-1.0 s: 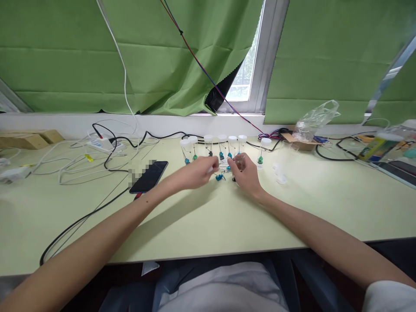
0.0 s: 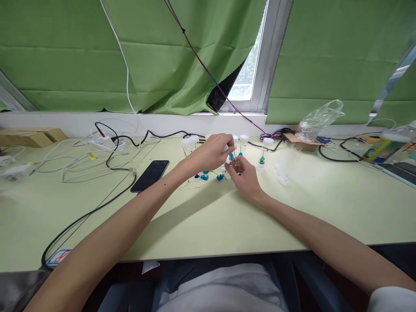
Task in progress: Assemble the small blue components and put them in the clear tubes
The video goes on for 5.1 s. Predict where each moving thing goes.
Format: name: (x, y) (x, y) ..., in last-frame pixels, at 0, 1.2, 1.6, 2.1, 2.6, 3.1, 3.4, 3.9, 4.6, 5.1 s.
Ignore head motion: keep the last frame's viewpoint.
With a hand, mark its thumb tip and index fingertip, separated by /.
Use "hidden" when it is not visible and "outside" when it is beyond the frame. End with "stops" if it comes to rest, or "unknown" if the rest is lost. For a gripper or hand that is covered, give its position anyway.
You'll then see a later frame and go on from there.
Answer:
clear tube with dark component: (237, 166) (233, 170) (234, 173) (235, 172) (236, 173) (236, 172) (236, 172) (238, 165) (250, 155) (251, 157)
white tube cap: (229, 149) hidden hidden hidden hidden hidden hidden (238, 152) (253, 142) (254, 145)
left hand: (233, 147)/(230, 153) (241, 147)/(232, 160) (246, 151)/(234, 164) (243, 147)/(236, 164) (242, 153)/(237, 164) (243, 155)/(233, 161) (245, 154)/(232, 162) (216, 153)/(219, 161) (225, 184)/(217, 193) (226, 185)/(217, 195)
right hand: (226, 164)/(232, 167) (221, 169)/(233, 174) (223, 172)/(232, 175) (226, 169)/(234, 175) (227, 170)/(234, 174) (225, 173)/(234, 177) (223, 174)/(233, 178) (227, 165)/(233, 170) (246, 149)/(252, 154) (246, 151)/(254, 142)

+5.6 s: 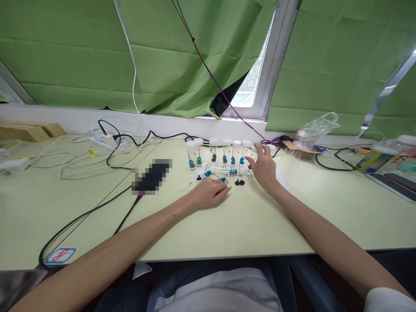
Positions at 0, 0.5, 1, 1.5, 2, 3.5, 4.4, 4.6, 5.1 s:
empty clear tube with white base: (286, 179) (286, 179) (286, 179) (286, 175) hidden (261, 168) stops
small round blue component: (222, 181) (222, 181) (222, 181) (222, 181) (222, 181) (222, 181) (213, 183) stops
left hand: (229, 189)/(219, 198) (229, 190)/(219, 198) (225, 189)/(230, 187) (223, 186)/(229, 184) (213, 174)/(218, 174) (210, 179)/(209, 180) (210, 186)/(217, 181) (208, 185)/(217, 181) (209, 183)/(217, 179)
right hand: (248, 155)/(253, 146) (251, 155)/(253, 144) (281, 143)/(279, 141) (288, 163)/(285, 157) unknown

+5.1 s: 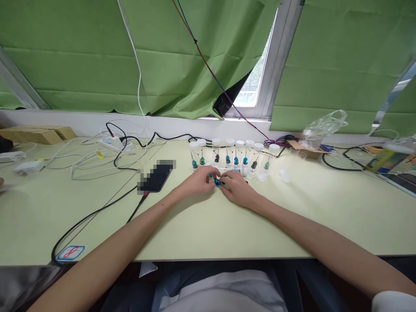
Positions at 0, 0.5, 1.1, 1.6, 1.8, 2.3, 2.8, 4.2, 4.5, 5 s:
thin metal pin: hidden hidden hidden hidden hidden hidden (218, 173) (217, 178) (221, 176) (221, 193)
left hand: (212, 183)/(220, 179) (213, 184)/(220, 182) (199, 190)/(200, 190) (204, 192)/(207, 194) (206, 193)/(208, 195) (205, 189)/(206, 191) (220, 167)/(216, 171) (222, 168)/(218, 176) (221, 170)/(219, 176) (225, 179)/(224, 179)
right hand: (221, 186)/(218, 185) (224, 187)/(217, 186) (228, 188)/(216, 183) (226, 187)/(215, 185) (225, 184)/(217, 186) (224, 182)/(217, 182) (222, 181)/(218, 168) (221, 180)/(220, 184) (222, 183)/(224, 189) (226, 194)/(228, 201)

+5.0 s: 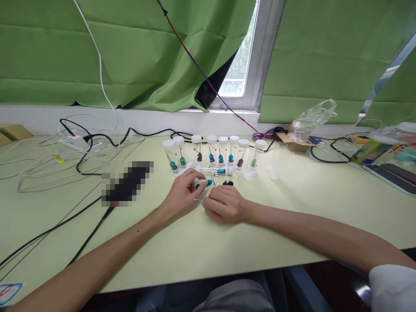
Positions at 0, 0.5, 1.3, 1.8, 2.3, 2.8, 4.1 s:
small round blue component: (198, 187) (198, 188) (205, 194) (207, 192) stops
thin metal pin: (202, 201) (210, 197) (213, 189) (215, 186) stops
left hand: (207, 183)/(207, 183) (204, 191)/(207, 185) (209, 194)/(213, 192) (209, 195)/(213, 190) (213, 195)/(213, 194) (213, 194)/(214, 188) (215, 194)/(215, 195)
right hand: (207, 202)/(210, 210) (213, 200)/(214, 207) (218, 183)/(216, 186) (220, 181)/(216, 182) (222, 180)/(216, 180) (221, 181)/(215, 184) (219, 182)/(214, 183)

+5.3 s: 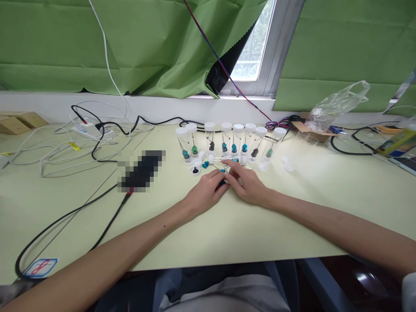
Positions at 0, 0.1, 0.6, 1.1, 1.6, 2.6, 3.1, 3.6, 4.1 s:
left hand: (227, 183)/(228, 186) (227, 184)/(227, 188) (228, 185)/(227, 190) (226, 184)/(225, 190) (223, 178)/(224, 177) (221, 178)/(221, 170) stops
right hand: (228, 176)/(221, 163) (227, 176)/(220, 163) (228, 177)/(219, 161) (227, 178)/(219, 159) (239, 165)/(234, 161) (237, 170)/(229, 163) (236, 170)/(229, 166) stops

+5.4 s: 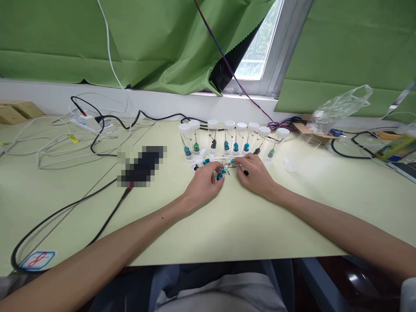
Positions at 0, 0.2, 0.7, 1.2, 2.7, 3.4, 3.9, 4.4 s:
left hand: (223, 178)/(225, 172) (223, 178)/(225, 172) (223, 178)/(225, 172) (223, 178)/(225, 172) (223, 179)/(224, 174) (228, 180)/(223, 180) (228, 182)/(225, 179) (223, 180)/(225, 176)

